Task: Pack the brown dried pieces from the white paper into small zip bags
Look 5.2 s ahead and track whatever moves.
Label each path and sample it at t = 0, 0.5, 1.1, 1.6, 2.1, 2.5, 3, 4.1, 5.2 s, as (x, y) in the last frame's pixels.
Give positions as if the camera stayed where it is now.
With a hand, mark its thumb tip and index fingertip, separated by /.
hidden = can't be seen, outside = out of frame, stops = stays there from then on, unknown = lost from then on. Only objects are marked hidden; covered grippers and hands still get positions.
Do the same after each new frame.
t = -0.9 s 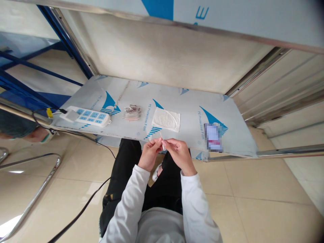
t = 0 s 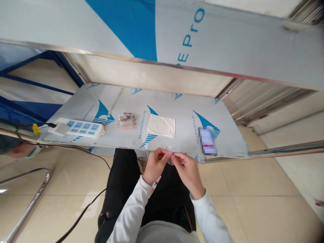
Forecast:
small clear zip bag: (171, 157) (167, 143) (165, 138) (161, 123) (162, 123) (162, 122) (168, 131) (131, 137) hidden
small clear zip bag: hidden hidden hidden hidden hidden hidden hidden (121, 121) (162, 140)
left hand: (173, 153)/(171, 158) (166, 142)/(165, 146) (171, 153)/(162, 126) (157, 125)/(161, 120) (160, 117)/(160, 117) (159, 116)/(160, 115) (166, 136)/(163, 126) (121, 122)/(117, 120) (163, 134)/(161, 136)
right hand: (172, 157)/(169, 159) (172, 141)/(168, 140) (168, 142)/(169, 135) (179, 145)/(177, 141) (176, 186)/(175, 178) (174, 186)/(174, 179) (175, 133)/(173, 134) (139, 129)/(140, 126) (162, 137)/(162, 141)

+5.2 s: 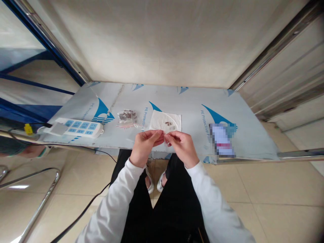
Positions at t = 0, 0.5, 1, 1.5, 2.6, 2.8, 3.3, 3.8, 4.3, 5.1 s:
small clear zip bag: (166, 139) (164, 140) (162, 144) (160, 148) (168, 137) (172, 127) (169, 121) (168, 120) (166, 120) (174, 117)
left hand: (165, 131)/(164, 133) (166, 139)/(166, 139) (164, 147)/(164, 144) (162, 150)/(162, 150) (172, 145)/(166, 133) (174, 135)/(168, 119) (173, 121)/(172, 120) unknown
right hand: (165, 135)/(165, 140) (169, 145)/(163, 138) (167, 153)/(164, 147) (163, 157)/(161, 152) (175, 134)/(173, 134) (173, 124)/(173, 124) (185, 134)/(185, 130) (179, 141)/(178, 138) (179, 146)/(178, 142) (171, 119)/(170, 119)

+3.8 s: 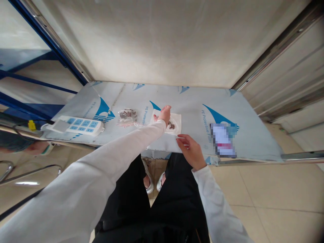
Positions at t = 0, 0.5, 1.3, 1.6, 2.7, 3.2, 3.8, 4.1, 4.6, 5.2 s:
small clear zip bag: (168, 119) (166, 118) (174, 116) (175, 117) (133, 137) hidden hidden hidden hidden hidden
small clear zip bag: hidden hidden hidden hidden hidden (126, 120) (140, 128) (155, 135) (158, 133) (161, 142)
right hand: (178, 140)/(178, 137) (178, 144)/(178, 141) (171, 118)/(170, 118) (173, 118)/(173, 117) (132, 120)/(134, 119) (125, 122)/(127, 124) (142, 120)/(141, 124) (156, 138)/(152, 138) (162, 141)/(160, 135) (162, 141)/(157, 141)

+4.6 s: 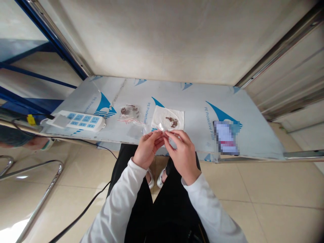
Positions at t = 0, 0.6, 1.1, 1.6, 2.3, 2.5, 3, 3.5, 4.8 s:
small clear zip bag: (163, 130) (166, 139) (164, 136) (168, 130) (172, 118) (173, 117) (174, 116) (142, 127) hidden
left hand: (163, 131)/(164, 132) (165, 133)/(164, 135) (160, 136)/(159, 140) (164, 132)/(163, 134) (168, 117)/(171, 115) (171, 116)/(173, 116) (173, 115)/(174, 111) (152, 131)/(142, 117) (165, 131)/(164, 130)
right hand: (167, 138)/(164, 132) (167, 137)/(162, 138) (171, 135)/(170, 138) (171, 133)/(165, 130) (188, 123)/(185, 122) (189, 131)/(186, 130) (187, 137)/(183, 135) (181, 140)/(178, 139) (166, 132)/(163, 131)

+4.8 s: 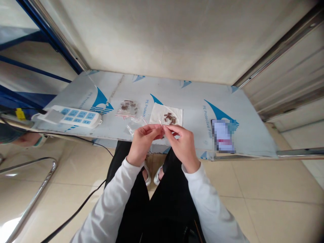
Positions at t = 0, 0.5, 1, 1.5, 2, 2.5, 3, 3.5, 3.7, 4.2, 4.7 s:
small clear zip bag: (163, 128) (165, 134) (164, 138) (167, 132) (172, 127) (167, 113) (169, 111) (170, 111) (171, 110) (157, 115) (136, 125)
left hand: (163, 128)/(162, 127) (166, 130)/(164, 130) (162, 133)/(162, 133) (165, 132)/(164, 133) (177, 140)/(176, 116) (165, 114)/(169, 110) (165, 111)/(167, 113) (164, 110)/(166, 113) (165, 109)/(167, 113) (156, 119)/(163, 109) (141, 124)/(131, 111)
right hand: (164, 129)/(161, 129) (165, 132)/(163, 133) (166, 134)/(165, 135) (169, 132)/(163, 128) (177, 128)/(170, 125) (184, 133)/(183, 126) (182, 139)/(180, 133) (179, 140)/(176, 135) (178, 141)/(175, 136) (178, 142)/(176, 138) (177, 144)/(174, 140)

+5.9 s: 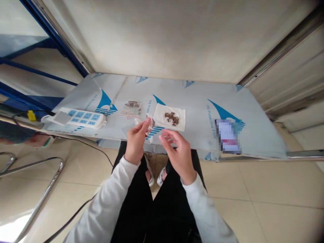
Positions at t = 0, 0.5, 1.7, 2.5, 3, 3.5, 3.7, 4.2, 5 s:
small clear zip bag: (150, 124) (167, 139) (171, 146) (171, 115) (176, 111) (143, 122) (141, 126) hidden hidden
small clear zip bag: hidden hidden hidden hidden hidden (133, 106) (133, 106) (131, 108) (161, 125)
left hand: (149, 118)/(151, 121) (166, 138)/(165, 139) (170, 153)/(166, 149) (173, 117)/(172, 109) (173, 116)/(176, 114) (148, 127)/(142, 112) (149, 130)/(141, 118) (131, 113)/(132, 107) (155, 120)/(154, 121)
right hand: (165, 138)/(164, 133) (168, 141)/(166, 143) (171, 147)/(167, 141) (193, 141)/(191, 135) (193, 146)/(190, 141) (189, 150)/(185, 145) (186, 149)/(183, 145) (184, 151)/(181, 147) (167, 136)/(166, 132)

